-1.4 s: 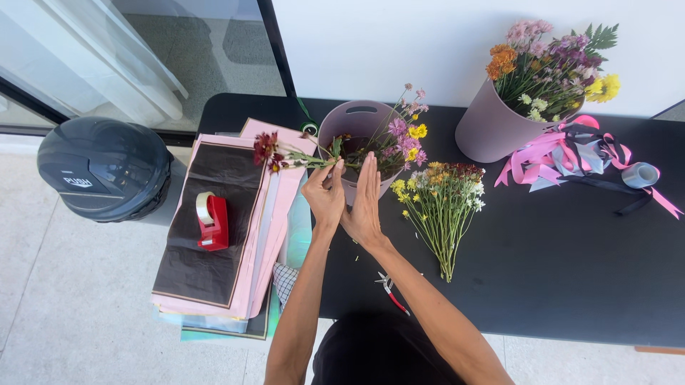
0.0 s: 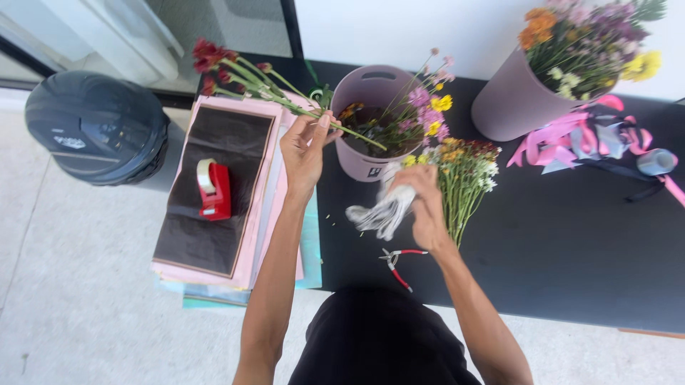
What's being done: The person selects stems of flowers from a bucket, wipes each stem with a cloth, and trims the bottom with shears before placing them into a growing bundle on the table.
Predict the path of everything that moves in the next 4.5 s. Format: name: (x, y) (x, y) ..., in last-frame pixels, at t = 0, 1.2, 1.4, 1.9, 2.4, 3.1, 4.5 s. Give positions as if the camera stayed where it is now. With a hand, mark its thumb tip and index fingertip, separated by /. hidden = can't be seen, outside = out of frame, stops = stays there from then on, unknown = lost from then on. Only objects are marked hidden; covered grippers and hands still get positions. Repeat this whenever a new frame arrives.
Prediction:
dark red flower stem: (287, 101) (345, 82) (347, 85) (329, 96) (374, 92) (374, 92) (334, 89)
white checked cloth: (383, 210) (404, 170) (404, 178) (436, 213) (403, 182) (399, 179) (451, 210)
left hand: (325, 117)/(329, 111) (374, 104)/(372, 99) (366, 107)/(365, 102) (347, 111)/(342, 109) (396, 122)/(388, 125) (396, 128)/(399, 126) (376, 117)/(368, 122)
right hand: (408, 193)/(386, 193) (400, 159)/(406, 153) (400, 170)/(407, 165) (439, 197)/(434, 192) (416, 162)/(407, 146) (397, 161)/(389, 154) (452, 198)/(458, 190)

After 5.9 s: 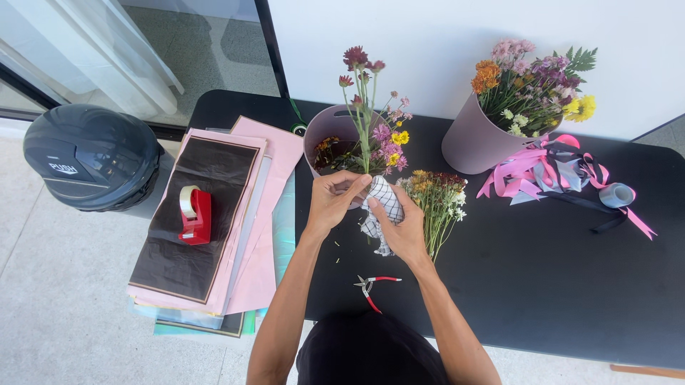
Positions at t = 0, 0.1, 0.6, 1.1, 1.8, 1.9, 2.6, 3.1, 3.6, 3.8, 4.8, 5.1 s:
dark red flower stem: (365, 139) (371, 139) (372, 135) (350, 138) (320, 144) (315, 148) (371, 181) (366, 190) (371, 190) (373, 194) (366, 199) (363, 204)
white checked cloth: (380, 212) (383, 211) (387, 197) (373, 197) (382, 230) (396, 241) (391, 201) (407, 210) (396, 210) (409, 201) (424, 212) (427, 199)
left hand: (369, 179)/(370, 179) (370, 184)/(372, 180) (370, 192)/(374, 178) (363, 180)/(372, 178) (339, 171)/(347, 169) (329, 171)/(339, 168) (369, 214)/(383, 221) (363, 219)/(376, 211) (364, 224)/(377, 219) (364, 226)/(376, 216) (356, 229)/(371, 234) (358, 234)/(366, 246)
right hand: (369, 200)/(375, 184) (371, 199)/(377, 185) (375, 185)/(384, 168) (368, 195)/(373, 180) (375, 232)/(378, 220) (383, 240)/(386, 227) (376, 202)/(387, 190) (397, 205)/(411, 193) (396, 205)/(403, 189) (398, 195)/(410, 180) (410, 199)/(420, 184) (385, 210)/(393, 194)

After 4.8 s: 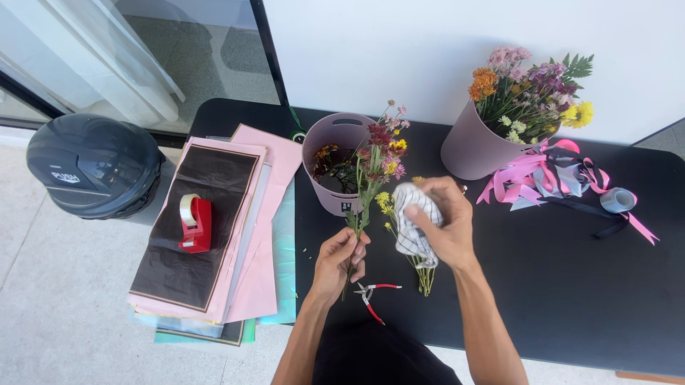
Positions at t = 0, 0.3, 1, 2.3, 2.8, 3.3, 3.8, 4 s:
dark red flower stem: (364, 206) (361, 212) (360, 208) (353, 218) (323, 208) (253, 185) (261, 189) (281, 186)
white checked cloth: (414, 222) (396, 215) (422, 213) (412, 187) (390, 189) (297, 284) stops
left hand: (355, 236)/(369, 242) (356, 241)/(364, 254) (354, 231)/(371, 244) (349, 241)/(350, 262) (324, 233)/(331, 253) (268, 207)/(284, 196) (282, 217)/(284, 193) (300, 216)/(301, 192)
right hand: (408, 207)/(418, 192) (382, 217)/(390, 202) (407, 201)/(417, 188) (400, 175)/(413, 163) (397, 169)/(404, 163) (289, 278)/(294, 259) (296, 291)/(299, 264) (363, 296)/(366, 279)

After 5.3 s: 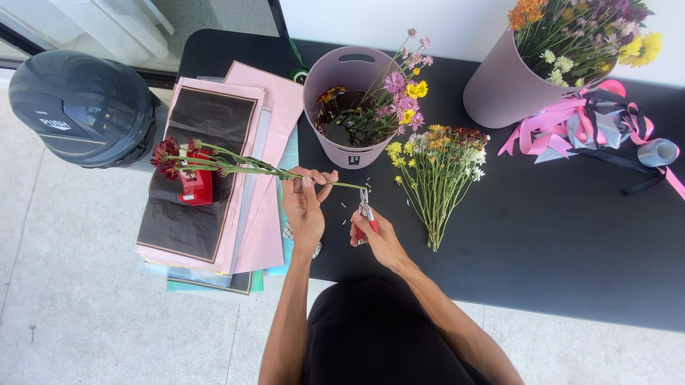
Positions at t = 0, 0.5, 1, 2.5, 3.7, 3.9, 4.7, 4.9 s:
dark red flower stem: (262, 169) (261, 165) (305, 167) (446, 189) (447, 185) (447, 185) hidden hidden
red-handled shears: (367, 217) (365, 215) (368, 237) (380, 255) stops
pale pink flower stem: (387, 70) (387, 70) (387, 70) (387, 70) (387, 70) (387, 70) (392, 68) (375, 53)
left hand: (305, 178)/(311, 172) (305, 179)/(311, 173) (318, 190)/(328, 183) (442, 202)/(434, 192) (426, 214)/(420, 218) (383, 174)/(378, 196) (359, 110)/(355, 112) (357, 84)/(353, 93)
right hand: (356, 214)/(351, 222) (356, 209)/(351, 226) (364, 236)/(371, 249) (420, 264)/(423, 263) (438, 257)/(441, 261) (432, 248)/(432, 254) (403, 249)/(403, 254) (397, 247)/(397, 251)

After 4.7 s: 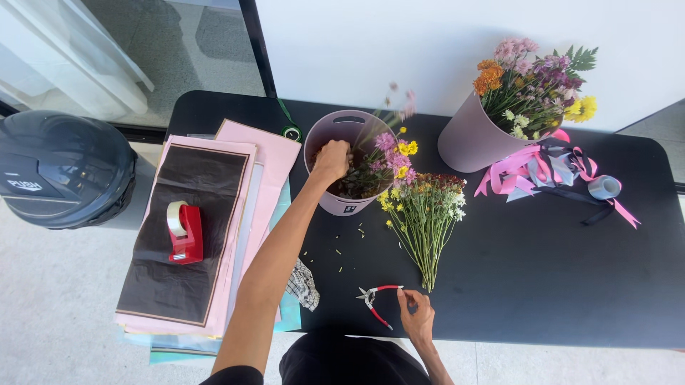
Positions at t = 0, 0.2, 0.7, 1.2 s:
white checked cloth: (303, 284) (303, 284) (303, 284) (299, 271)
pale pink flower stem: (377, 124) (364, 114) (252, 87) (232, 122)
left hand: (348, 161)/(344, 163) (348, 139)/(344, 147) (288, 115)/(298, 111) (276, 138)/(286, 138)
right hand: (399, 292)/(399, 296) (394, 289)/(393, 293) (319, 277)/(323, 269) (307, 272)/(308, 262)

